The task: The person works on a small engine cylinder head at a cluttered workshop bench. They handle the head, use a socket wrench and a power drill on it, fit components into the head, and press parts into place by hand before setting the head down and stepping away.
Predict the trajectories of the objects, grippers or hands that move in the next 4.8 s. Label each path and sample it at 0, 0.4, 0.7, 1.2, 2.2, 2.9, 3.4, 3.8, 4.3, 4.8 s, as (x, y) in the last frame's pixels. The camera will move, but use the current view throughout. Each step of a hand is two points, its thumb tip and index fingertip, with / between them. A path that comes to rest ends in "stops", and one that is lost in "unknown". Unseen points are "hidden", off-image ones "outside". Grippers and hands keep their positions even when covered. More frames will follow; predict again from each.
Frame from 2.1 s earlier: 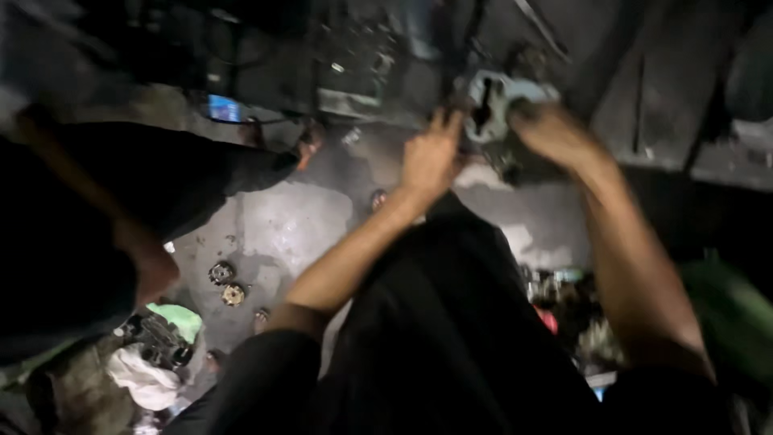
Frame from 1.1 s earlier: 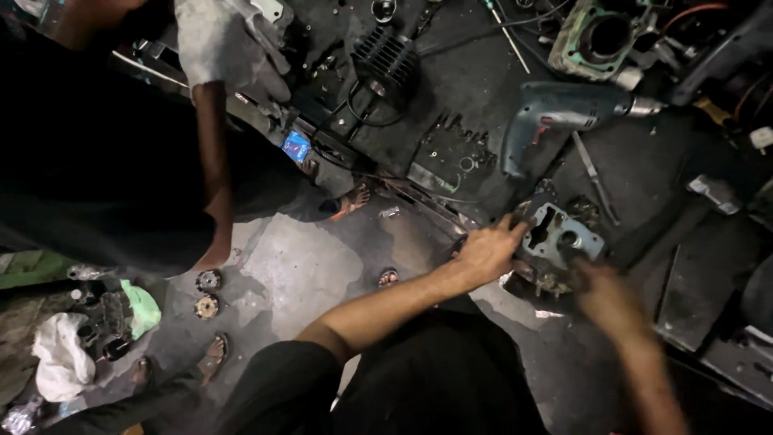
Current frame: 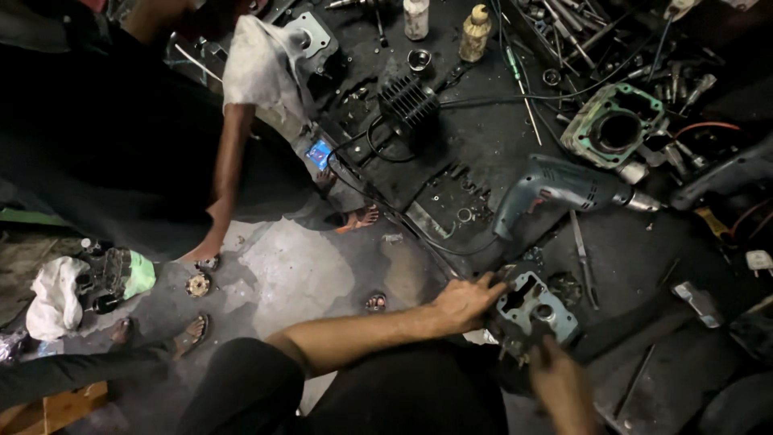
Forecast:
small engine cylinder head: (536, 312) (536, 312) (536, 312) (536, 312) (536, 312) (536, 312) (532, 307) (522, 306) (517, 310) (542, 310)
dark cloth rag: (529, 356) (554, 358) (525, 350) (510, 362) (513, 360) (605, 422) (637, 342) (645, 337) stops
left hand: (484, 323)/(507, 285) (482, 322)/(504, 281) (475, 323)/(493, 285) (457, 313)/(473, 287) (477, 336)/(492, 284) (467, 319)/(485, 277) (485, 316)/(510, 266) (488, 319)/(548, 265) (474, 323)/(535, 284) (501, 335)/(545, 272)
right hand: (536, 350)/(548, 338) (556, 343)/(563, 329) (526, 341)/(535, 329) (508, 343)/(522, 345) (528, 346)/(533, 332) (658, 400)/(657, 376) (624, 389)/(617, 367) (531, 361)/(565, 347) (509, 360)/(552, 348) (544, 372)/(587, 352)

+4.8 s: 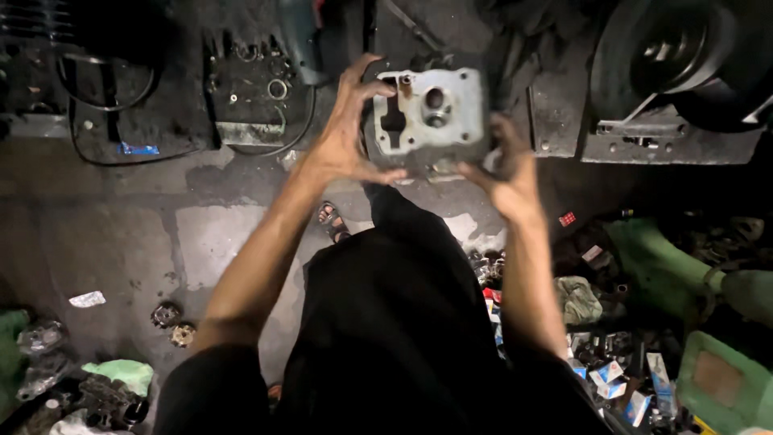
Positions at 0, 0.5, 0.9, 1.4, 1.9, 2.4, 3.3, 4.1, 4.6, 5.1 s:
small engine cylinder head: (428, 115) (454, 204) (438, 242) (433, 280) (437, 305) (429, 314) (450, 336) (493, 299) (519, 310) (506, 249)
left hand: (404, 175)/(387, 87) (394, 295)/(348, 141) (381, 344)/(322, 195) (396, 403)/(339, 268) (380, 410)/(336, 279) (368, 398)/(333, 279) (386, 370)/(370, 307) (388, 362)/(388, 424) (423, 366)/(427, 422) (442, 306)/(466, 379)
right hand: (458, 171)/(477, 122) (509, 315)/(544, 237) (504, 369)/(539, 271) (499, 385)/(526, 287) (509, 431)/(529, 325) outside/(525, 340) outside/(523, 385) (519, 388)/(575, 329) (499, 311)/(552, 264) (480, 254)/(527, 216)

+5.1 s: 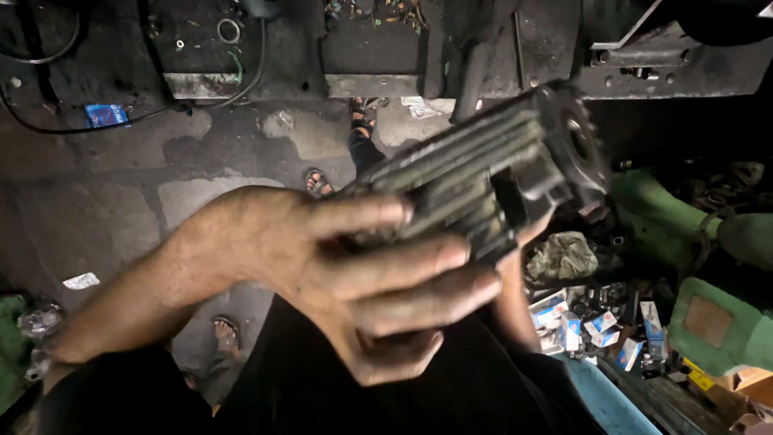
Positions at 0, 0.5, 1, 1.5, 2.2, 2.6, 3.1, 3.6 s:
small engine cylinder head: (477, 181) (405, 129) (400, 65) (398, 48) (400, 51) (393, 9) (369, 20) (369, 20)
left hand: (404, 244)/(423, 315) (373, 181)/(389, 88) (330, 53)/(421, 27) (393, 49)/outside (363, 83)/(408, 16) outside (270, 28)/outside outside
right hand: (453, 192)/(502, 145) (424, 183)/(439, 136) (382, 144)/(403, 106) (426, 105)/(417, 92) (423, 47)/(456, 21) (435, 32)/(452, 20) outside outside

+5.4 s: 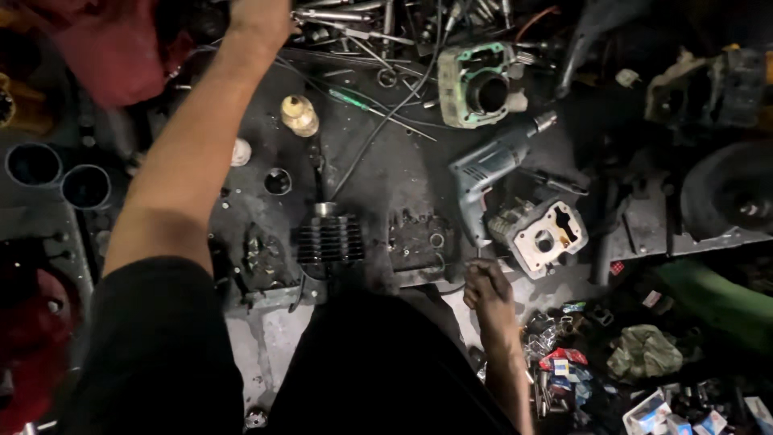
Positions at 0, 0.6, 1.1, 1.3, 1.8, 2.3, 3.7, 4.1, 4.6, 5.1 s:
dark cloth rag: (622, 163) (622, 163) (622, 163) (622, 163) (622, 163) (622, 163) (701, 242) (594, 349) (524, 370) outside
metal T-handle wrench: hidden (373, 214) (405, 293) (379, 322) (323, 318) (485, 233) (542, 320) (591, 424) outside outside
left hand: (290, 16)/(283, 12) (362, 204)/(389, 189) (401, 304)/(397, 287) (378, 328)/(377, 313) (336, 317)/(333, 296) (484, 238)/(481, 218) (530, 313)/(519, 340) outside/(551, 433) outside outside
right hand: (472, 272)/(468, 265) (511, 240)/(503, 229) (370, 71)/(370, 62) outside (353, 7)/outside (528, 253)/(525, 239) (754, 258)/(759, 221) (643, 367)/(616, 318) (532, 364)/(534, 350) outside/(491, 414)

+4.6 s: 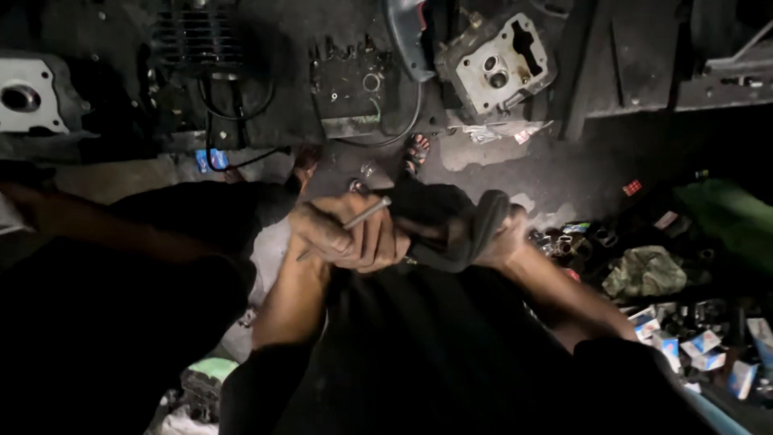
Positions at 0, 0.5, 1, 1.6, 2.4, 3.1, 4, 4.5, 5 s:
dark cloth rag: (457, 232) (374, 273) (395, 227) (449, 210) (464, 189) (617, 134) (673, 47) stops
metal T-handle wrench: (356, 230) (317, 271) (364, 242) (429, 193) (465, 190) (426, 258) (460, 190) (469, 163) (467, 134)
left hand: (333, 249)/(311, 243) (290, 305)/(280, 284) (357, 235)/(349, 254) (433, 189)/(426, 184) (466, 195)/(457, 185) (388, 223)/(398, 246) (421, 154)/(420, 182) (430, 105)/(421, 149) (430, 69)/(418, 118)
right hand: (463, 222)/(462, 203) (387, 288)/(370, 236) (388, 231)/(391, 209) (443, 215)/(450, 199) (490, 204)/(488, 183) (734, 95)/(729, 49) (519, 185)/(489, 185) (504, 192)/(506, 159) (504, 160)/(510, 142)

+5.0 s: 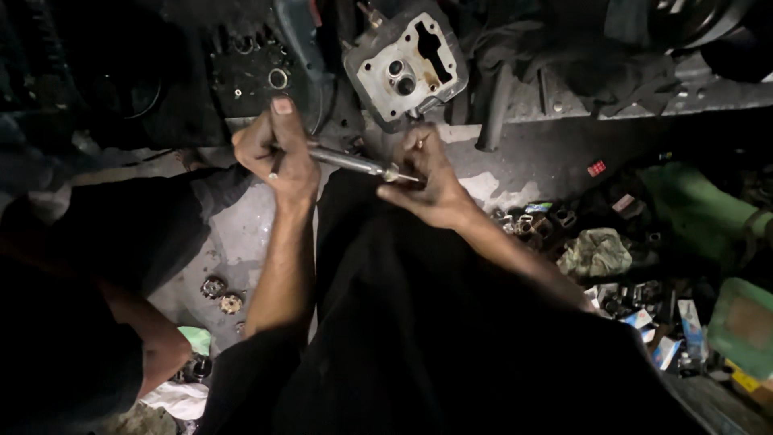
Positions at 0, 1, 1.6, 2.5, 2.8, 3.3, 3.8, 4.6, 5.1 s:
metal T-handle wrench: (344, 160) (325, 151) (319, 110) (209, 156) (270, 128) (340, 175) (357, 161) (386, 186) (391, 194)
small bluish cutter ring: outside outside outside outside outside outside (420, 94) (413, 172) (432, 184)
left hand: (283, 99)/(287, 144) (264, 96)/(276, 135) (249, 61)/(272, 94) (204, 182)/(217, 149) (267, 163)/(266, 133) (348, 180)/(340, 156) (370, 161)/(360, 147) (382, 186)/(379, 176) (388, 202)/(386, 193)
right hand: (392, 182)/(400, 163) (381, 168)/(372, 155) (375, 125)/(372, 121) outside outside outside (439, 89)/(433, 76) (446, 193)/(424, 193) (462, 161)/(439, 161)

